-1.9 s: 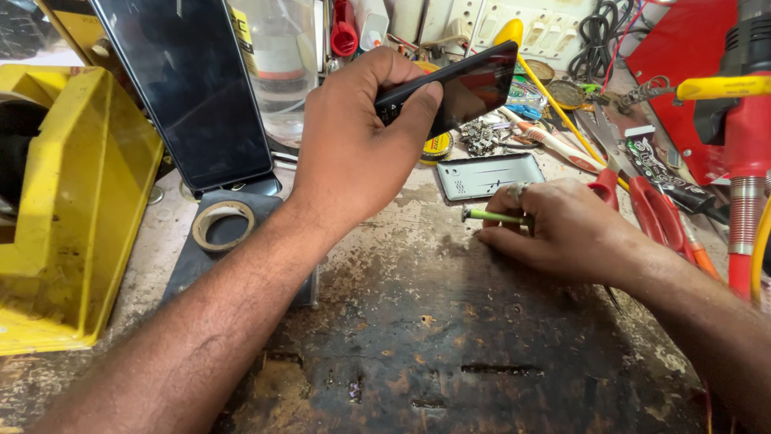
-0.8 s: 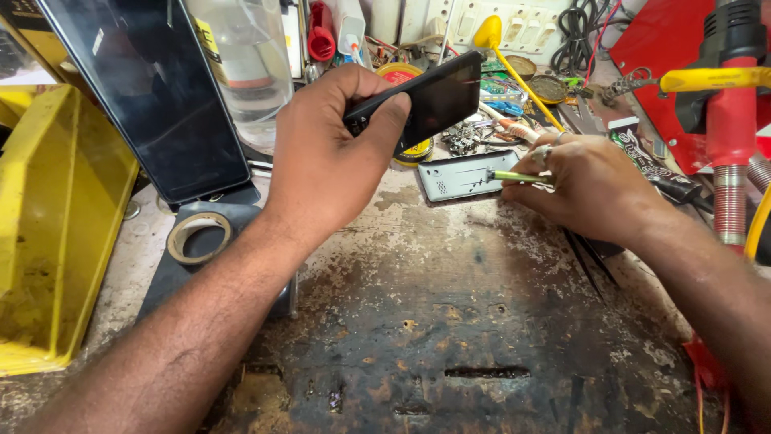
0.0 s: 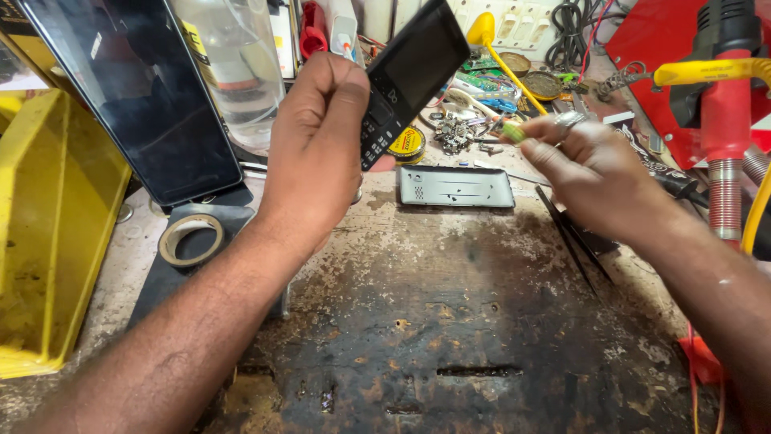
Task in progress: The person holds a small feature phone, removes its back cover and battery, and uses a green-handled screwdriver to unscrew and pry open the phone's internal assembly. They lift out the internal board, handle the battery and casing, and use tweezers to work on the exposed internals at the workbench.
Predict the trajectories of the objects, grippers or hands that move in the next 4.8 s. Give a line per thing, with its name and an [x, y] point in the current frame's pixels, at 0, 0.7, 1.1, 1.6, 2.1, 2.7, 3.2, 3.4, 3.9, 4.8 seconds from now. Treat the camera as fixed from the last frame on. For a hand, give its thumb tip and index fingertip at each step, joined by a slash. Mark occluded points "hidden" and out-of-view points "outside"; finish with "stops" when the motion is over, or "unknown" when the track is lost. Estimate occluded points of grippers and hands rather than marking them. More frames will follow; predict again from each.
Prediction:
black feature phone: [407, 78] [469, 193] [457, 183] [456, 141] [461, 138] [460, 145] [452, 135] [449, 123] [451, 138] [447, 150]
black inner phone housing frame: hidden [465, 193] [456, 183] [456, 141] [461, 138] [460, 145] [452, 135] [449, 123] [449, 138] [443, 151]
green-handled screwdriver: [514, 131] [522, 158] [508, 173] stops
left hand: [365, 71]/[371, 90] [485, 235]/[428, 110] [499, 232]/[440, 92] [423, 156]/[413, 63] [428, 164]/[431, 51] [430, 154]/[435, 62] [433, 157]/[400, 45] [431, 153]/[392, 43] [455, 180]/[392, 67] [468, 203]/[395, 79]
right hand: [520, 150]/[511, 142] [526, 182]/[530, 167] [527, 170]/[524, 157] [501, 226]/[471, 177] [496, 210]/[467, 181] [487, 218]/[461, 175] [498, 214]/[481, 202] [512, 190]/[493, 171] [499, 222]/[491, 155] [501, 233]/[502, 181]

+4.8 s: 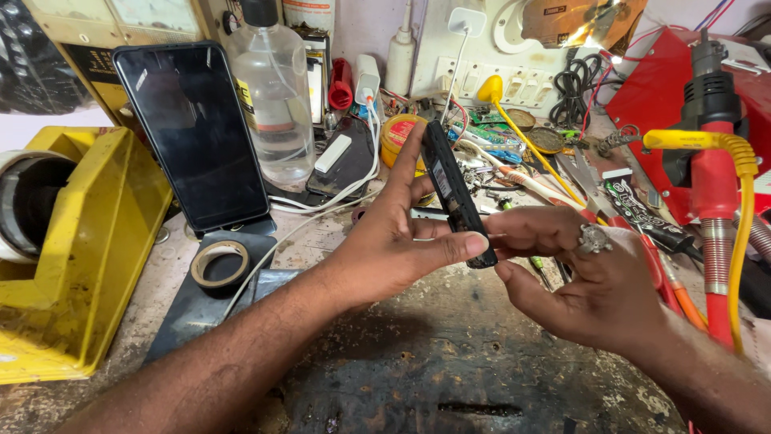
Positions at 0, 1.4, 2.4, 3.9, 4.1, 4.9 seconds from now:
black feature phone: [455, 193] [448, 196] [445, 199] [434, 212] [433, 217] [429, 228]
left hand: [474, 242]/[410, 126] [473, 272]/[402, 138] [462, 269]/[402, 125] [425, 218]/[404, 136] [421, 208]/[411, 143] [396, 163]/[408, 158]
right hand: [506, 273]/[507, 224] [479, 279]/[495, 243] [468, 285]/[500, 243] [457, 297]/[453, 232] [452, 306]/[450, 241] [450, 314]/[449, 242]

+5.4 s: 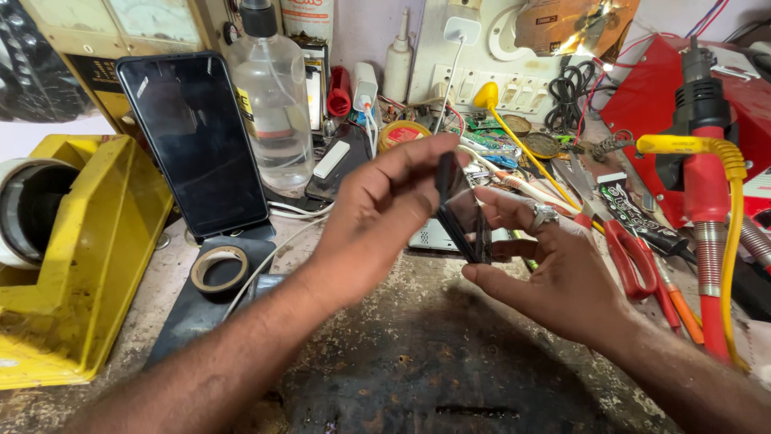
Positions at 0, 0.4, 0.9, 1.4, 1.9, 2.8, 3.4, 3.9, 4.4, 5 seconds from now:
black feature phone: [463, 211] [474, 219] [468, 226] [468, 228] [498, 223] [484, 232] [484, 233] [478, 242] [468, 234] [463, 211]
left hand: [431, 195]/[453, 140] [448, 220]/[474, 161] [442, 211]/[461, 172] [433, 192]/[452, 186] [485, 284]/[486, 176] [474, 274]/[490, 181] [462, 264]/[492, 179] [510, 312]/[439, 159] [490, 303]/[441, 133] [488, 285]/[435, 102]
right hand: [469, 274]/[477, 200] [476, 271]/[485, 188] [471, 278]/[477, 197] [478, 277]/[481, 196] [499, 266]/[528, 159] [540, 264]/[524, 196] [535, 262]/[529, 215] [527, 276]/[522, 242] [524, 279]/[514, 254] [516, 277]/[550, 227]

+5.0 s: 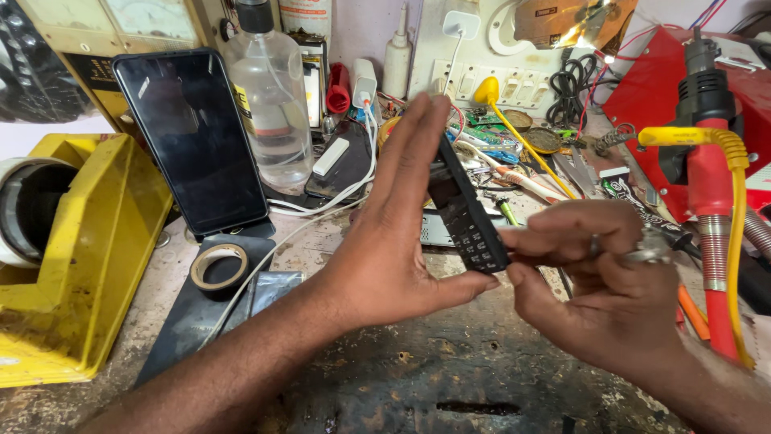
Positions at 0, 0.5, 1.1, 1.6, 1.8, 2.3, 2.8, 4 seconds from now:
black feature phone: [464, 207] [463, 184] [464, 197] [477, 205] [483, 209] [497, 239] [491, 253] [449, 206]
left hand: [489, 282]/[434, 98] [481, 260]/[401, 113] [476, 240]/[431, 116] [484, 289]/[449, 153] [485, 296]/[455, 156] [488, 326]/[477, 176] [487, 319]/[477, 192] [455, 237]/[397, 133]
right hand: [518, 274]/[551, 222] [515, 267]/[535, 213] [500, 275]/[504, 204] [498, 283]/[503, 202] [505, 289]/[510, 187] [513, 293]/[510, 164] [512, 263]/[505, 183] [501, 287]/[522, 223]

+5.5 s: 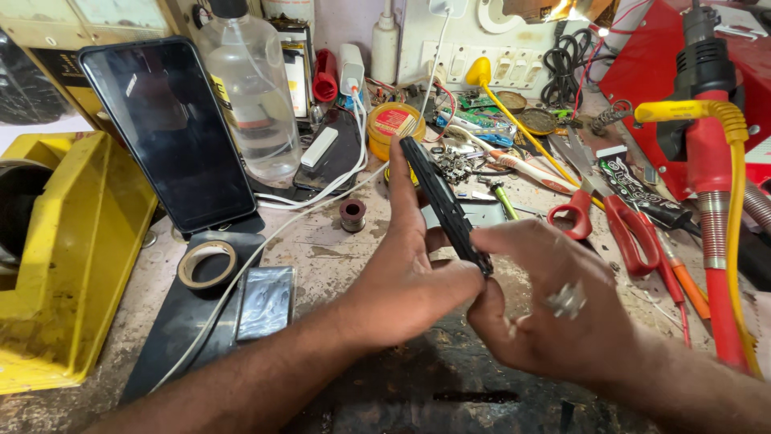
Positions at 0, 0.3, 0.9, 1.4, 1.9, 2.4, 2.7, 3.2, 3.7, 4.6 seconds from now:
black feature phone: [443, 205] [434, 191] [444, 201] [433, 186] [434, 189] [441, 191] [439, 190] [431, 188] [427, 202] [446, 231]
black inner phone housing frame: [449, 204] [440, 190] [451, 200] [440, 185] [441, 187] [450, 187] [454, 185] [460, 182] [460, 191] [483, 245]
left hand: [471, 270]/[388, 143] [452, 243]/[371, 138] [462, 250]/[381, 148] [450, 244]/[379, 118] [455, 252]/[387, 114] [450, 251]/[396, 112] [462, 218]/[392, 111] [454, 228]/[397, 102] [441, 203]/[412, 111] [455, 236]/[469, 135]
right hand: [477, 277]/[494, 227] [488, 266]/[502, 191] [490, 272]/[490, 215] [476, 273]/[498, 185] [476, 274]/[492, 207] [488, 275]/[482, 226] [495, 270]/[492, 219] [497, 260]/[486, 214] [497, 276]/[478, 227] [480, 356]/[493, 153]

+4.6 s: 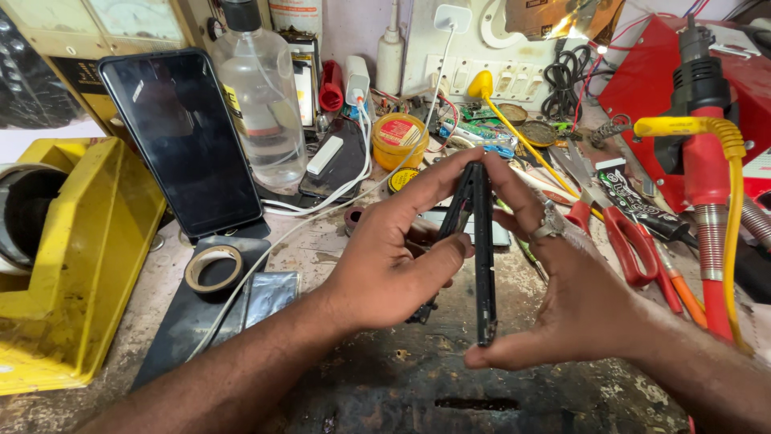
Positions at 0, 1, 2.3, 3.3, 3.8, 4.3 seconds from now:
black feature phone: [448, 239] [434, 242] [442, 218] [415, 196] [438, 200] [462, 188]
black inner phone housing frame: [484, 253] [513, 253] [527, 178] [480, 221] hidden hidden
left hand: [457, 245]/[471, 146] [441, 243]/[466, 161] [442, 217]/[459, 157] [403, 160]/[428, 123] [405, 149]/[442, 101] [432, 163]/[458, 160]
right hand: [481, 364]/[495, 163] [547, 354]/[482, 190] [516, 207]/[522, 135] [472, 250]/[462, 156] [475, 276]/[464, 238] [492, 265]/[477, 250]

